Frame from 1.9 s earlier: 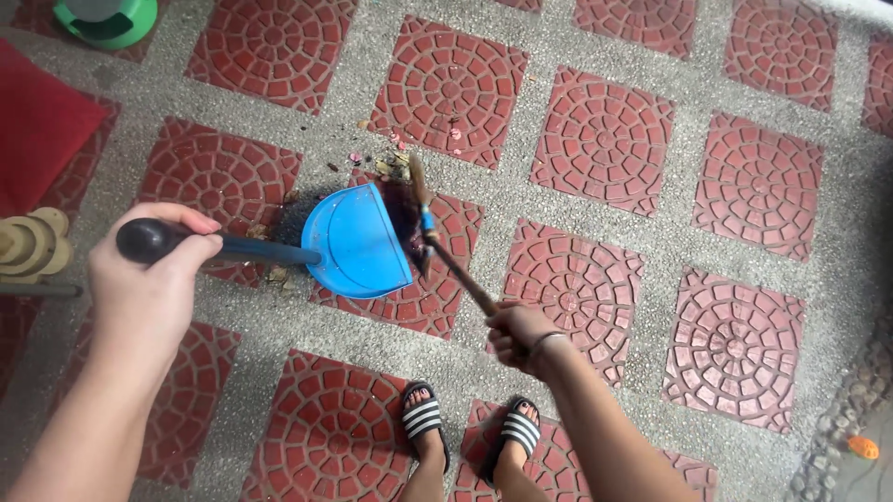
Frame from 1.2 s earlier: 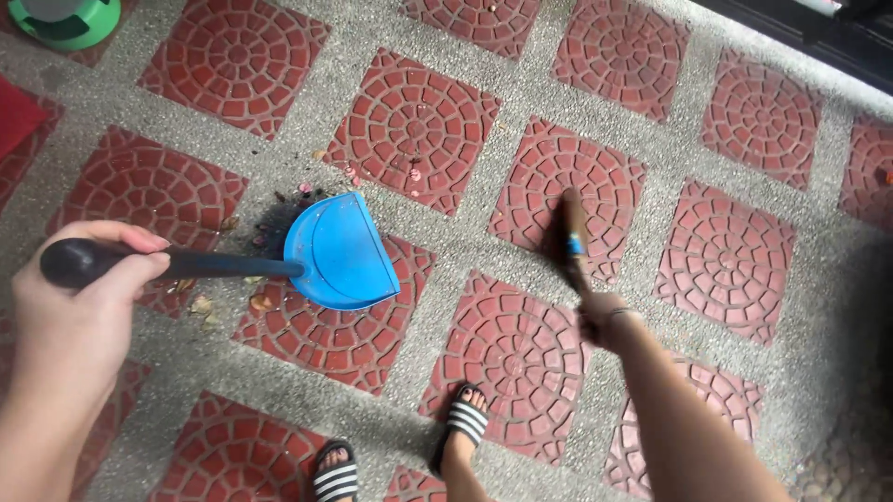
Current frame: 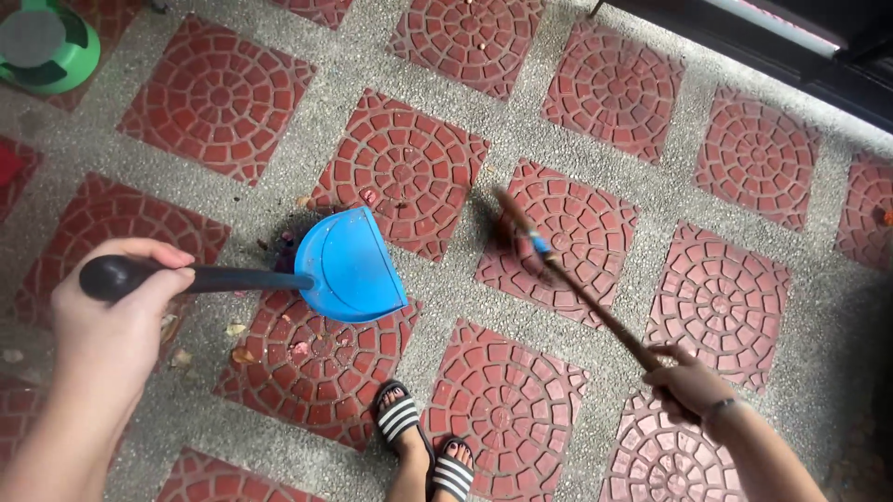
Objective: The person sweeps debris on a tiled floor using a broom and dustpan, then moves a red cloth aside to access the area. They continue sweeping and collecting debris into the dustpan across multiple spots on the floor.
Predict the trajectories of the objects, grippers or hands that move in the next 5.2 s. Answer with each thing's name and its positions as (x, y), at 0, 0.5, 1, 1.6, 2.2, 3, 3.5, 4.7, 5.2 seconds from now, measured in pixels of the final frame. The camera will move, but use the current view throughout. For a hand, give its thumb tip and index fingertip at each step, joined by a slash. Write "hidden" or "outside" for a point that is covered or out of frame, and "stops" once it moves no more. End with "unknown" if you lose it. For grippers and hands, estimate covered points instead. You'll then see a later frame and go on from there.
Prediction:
blue dustpan with long black handle: (342, 268) (331, 234) (323, 220) (315, 244) (311, 281) (269, 312) (248, 325) (215, 346) (218, 320)
wooden-handled broom with blue band: (550, 258) (478, 251) (594, 179) (523, 151) (416, 226) (400, 246) (440, 194) (355, 139) (335, 202)
dry leaves and debris: (265, 293) (265, 293) (265, 293) (265, 293) (351, 251) (336, 256) (323, 270) (323, 270) (285, 249)
left hand: (187, 279)/(180, 267) (184, 234)/(178, 223) (171, 241)/(160, 229) (167, 304)/(157, 300) (160, 375)/(153, 375) (142, 417)/(128, 417) (134, 426)/(115, 426) (102, 457)/(84, 460) (149, 465)/(130, 468)
right hand: (643, 384)/(640, 356) (523, 350)/(523, 330) (622, 255)/(628, 241) (617, 226)/(613, 207) (556, 257)/(534, 241) (538, 276)/(518, 258) (522, 244)/(509, 230) (470, 158)/(457, 139) (473, 130)/(446, 131)

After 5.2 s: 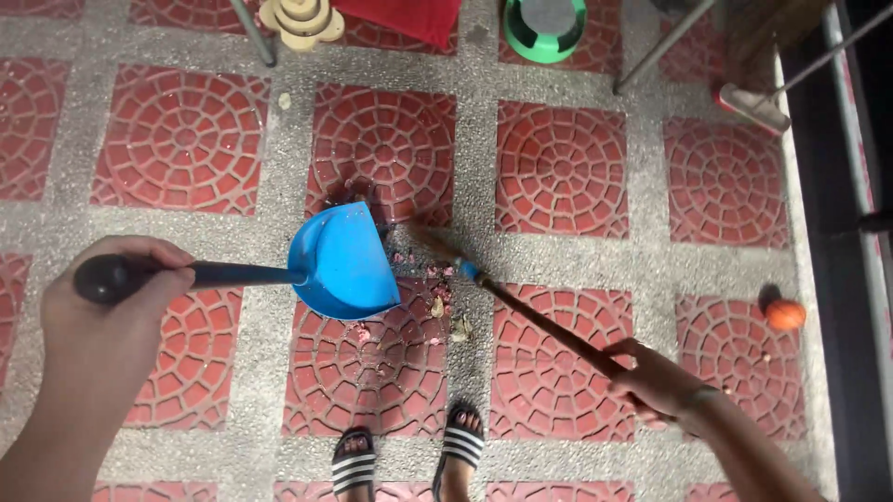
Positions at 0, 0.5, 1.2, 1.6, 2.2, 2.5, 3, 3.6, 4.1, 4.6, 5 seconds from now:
blue dustpan with long black handle: (336, 264) (356, 265) (381, 252) (422, 226) (444, 234) (450, 248) (456, 258) (356, 266) (316, 283) (280, 295) (247, 294)
wooden-handled broom with blue band: (481, 279) (518, 206) (684, 251) (644, 288) (616, 311) (554, 311) (580, 316) (524, 304) (520, 283) (439, 291) (459, 193)
dry leaves and debris: (421, 282) (404, 286) (404, 286) (404, 286) (404, 286) (404, 286) (404, 286) (404, 286) (404, 286) (365, 264) (336, 264)
left hand: (189, 275)/(183, 267) (190, 309)/(184, 303) (245, 268)/(239, 261) (293, 211)/(289, 205) (338, 213)/(338, 206) (345, 216)/(344, 207) (338, 213)/(340, 204) (231, 223)/(224, 216) (165, 264)/(155, 260) (124, 309)/(112, 300) (112, 334)/(100, 325)
right hand: (612, 393)/(596, 360) (579, 300)/(571, 271) (742, 336)/(741, 339) (694, 383)/(691, 381) (620, 400)/(624, 387) (648, 494)/(647, 453) (576, 436)/(583, 404) (512, 397)/(525, 370) (557, 405)/(565, 381) (524, 406)/(521, 378) (513, 275)/(518, 257)

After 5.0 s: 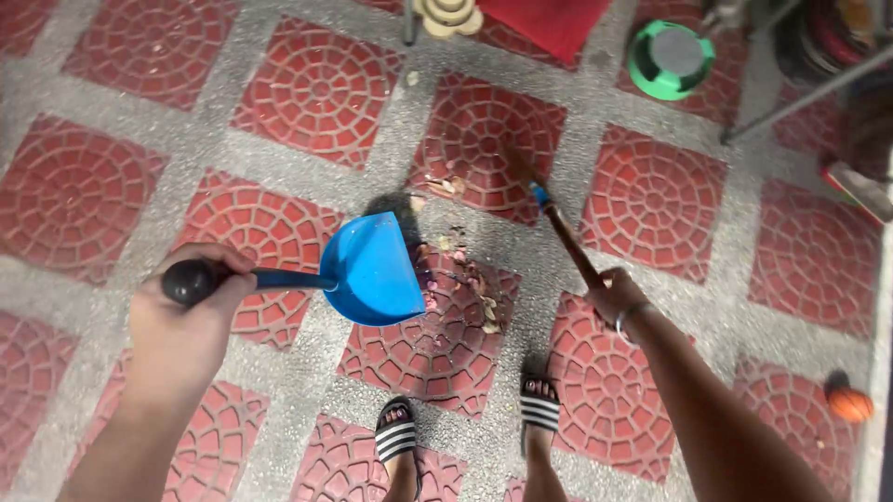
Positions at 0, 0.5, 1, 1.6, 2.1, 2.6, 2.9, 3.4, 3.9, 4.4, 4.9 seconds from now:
blue dustpan with long black handle: (366, 272) (325, 278) (334, 267) (336, 284) (331, 309) (326, 335) (320, 351) (329, 376) (352, 380) (399, 368) (441, 382)
wooden-handled broom with blue band: (548, 209) (462, 240) (464, 176) (436, 166) (422, 173) (460, 236) (412, 213) (452, 238) (460, 250) (473, 246) (523, 187)
dry leaves and debris: (452, 261) (413, 251) (425, 229) (425, 229) (425, 229) (444, 273) (452, 280) (452, 280) (476, 284) (495, 285) (495, 285)
left hand: (246, 285)/(241, 275) (187, 328)/(182, 317) (209, 339)/(197, 329) (213, 374)/(199, 364) (231, 391)/(221, 384) (223, 436)/(211, 429) (228, 444)/(219, 438) (234, 460)/(225, 452) (275, 449)/(266, 443) (341, 437)/(334, 429) (401, 436)/(392, 429)
right hand: (589, 303)/(595, 285) (603, 286)/(586, 263) (567, 211)/(555, 207) (540, 198)/(519, 191) (558, 159)/(538, 151) (591, 171)/(565, 175) (552, 191)/(515, 188) (608, 191)/(579, 193) (585, 198)/(535, 204) (594, 205)/(547, 208) (642, 200)/(622, 182)

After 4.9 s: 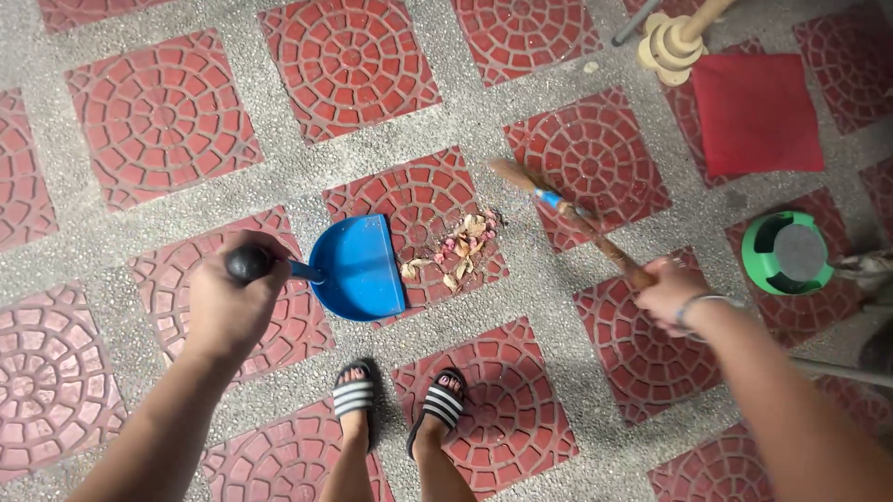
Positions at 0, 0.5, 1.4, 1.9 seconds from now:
blue dustpan with long black handle: (354, 268) (325, 271) (323, 291) (309, 297)
wooden-handled broom with blue band: (565, 208) (468, 281) (398, 327) (479, 248)
dry leaves and debris: (462, 247) (407, 259) (312, 297) (314, 295)
left hand: (284, 272)/(283, 260) (295, 306)/(290, 280) (298, 278)/(301, 270) (262, 289)/(257, 281)
right hand: (640, 304)/(641, 279) (564, 408)/(573, 374) (471, 485)/(480, 453) (501, 337)/(511, 326)

